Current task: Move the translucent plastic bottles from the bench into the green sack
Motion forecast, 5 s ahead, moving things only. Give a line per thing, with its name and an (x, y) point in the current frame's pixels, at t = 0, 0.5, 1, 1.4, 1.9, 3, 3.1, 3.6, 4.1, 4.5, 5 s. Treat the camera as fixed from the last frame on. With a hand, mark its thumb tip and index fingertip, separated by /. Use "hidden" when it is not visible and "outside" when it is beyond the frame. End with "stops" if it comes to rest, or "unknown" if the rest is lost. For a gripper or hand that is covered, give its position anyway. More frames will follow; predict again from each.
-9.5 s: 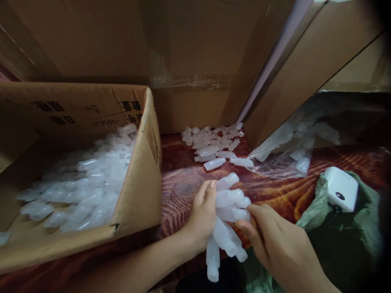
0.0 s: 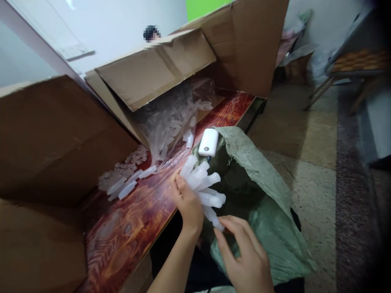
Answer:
bunch of translucent plastic bottles: (203, 190) (218, 180) (220, 175) (221, 178) (218, 177) hidden hidden hidden hidden hidden hidden
small translucent bottle cap: (221, 228) (230, 217) (233, 210) (233, 215) (233, 213) hidden hidden hidden hidden hidden hidden
translucent plastic bottle: (118, 194) (118, 194) (118, 194) (118, 194) (118, 194) (118, 194) (118, 194) (118, 194) (120, 192) (91, 236) (97, 231)
translucent plastic bottle: hidden hidden hidden hidden hidden hidden hidden hidden hidden (101, 191) (95, 210)
left hand: (178, 176)/(184, 171) (195, 167)/(198, 159) (201, 163)/(202, 154) (201, 165)/(202, 158) (196, 165)/(200, 159) (233, 175)/(237, 173) (229, 183)/(235, 185) (144, 183)/(141, 178) (110, 205)/(112, 197) (84, 233)/(88, 232) (86, 227)/(90, 220)
right hand: (221, 232)/(217, 223) (235, 212)/(227, 229) (234, 210)/(229, 219) (233, 212)/(234, 224) (229, 214)/(229, 211) (251, 215)/(251, 212) (243, 215)/(243, 214) (204, 209)/(207, 205) (131, 206)/(130, 202) (116, 201)/(105, 201) (95, 204)/(90, 202)

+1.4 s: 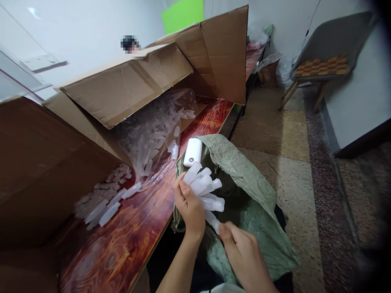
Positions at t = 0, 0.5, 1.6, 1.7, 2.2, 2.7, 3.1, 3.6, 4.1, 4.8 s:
translucent plastic bottle: (100, 219) (100, 219) (100, 219) (100, 219) (100, 219) (101, 218) (65, 279) (74, 270) (100, 261) (99, 262)
translucent plastic bottle: hidden hidden hidden hidden hidden hidden (77, 222) (69, 247) (61, 269) (70, 261)
left hand: (182, 184)/(184, 174) (177, 184)/(182, 175) (219, 185)/(222, 182) (214, 195)/(220, 195) (126, 207)/(122, 202) (88, 236)/(92, 226) (54, 280)/(61, 276) (56, 272)/(63, 260) (70, 271)/(80, 251) (79, 248)/(88, 247)
right hand: (219, 227)/(222, 238) (214, 230)/(215, 226) (239, 222)/(240, 218) (232, 224)/(233, 222) (192, 226)/(196, 219) (113, 234)/(112, 229) (96, 231)/(82, 232) (68, 240)/(63, 239) (79, 275)/(45, 267) (67, 269)/(49, 275)

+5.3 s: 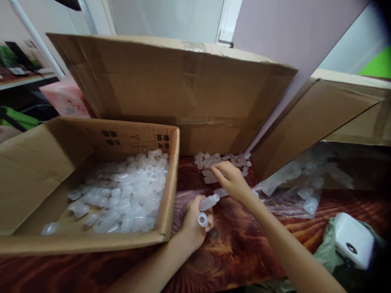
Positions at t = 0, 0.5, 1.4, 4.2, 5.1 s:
translucent plastic bottle: (210, 179) (209, 175) (212, 212) hidden hidden
translucent plastic bottle: (207, 173) (207, 173) (207, 173) (212, 205) (208, 207)
translucent plastic bottle: (221, 193) (221, 193) hidden (206, 214) (205, 211)
right hand: (213, 172)/(210, 171) (210, 179)/(208, 173) (215, 216)/(210, 205) (212, 220)/(208, 209) (211, 210)/(210, 188)

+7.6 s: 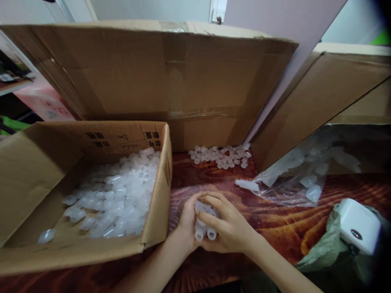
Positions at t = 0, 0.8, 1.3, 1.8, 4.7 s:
translucent plastic bottle: (247, 185) (247, 185) (247, 185) (247, 185) (218, 198)
left hand: (204, 193)/(206, 197) (200, 190)/(206, 196) (211, 188)/(214, 193) unknown
right hand: (198, 238)/(196, 214) (203, 218)/(206, 205) (202, 236)/(215, 195) (239, 225)/(231, 200) (213, 199)/(219, 186)

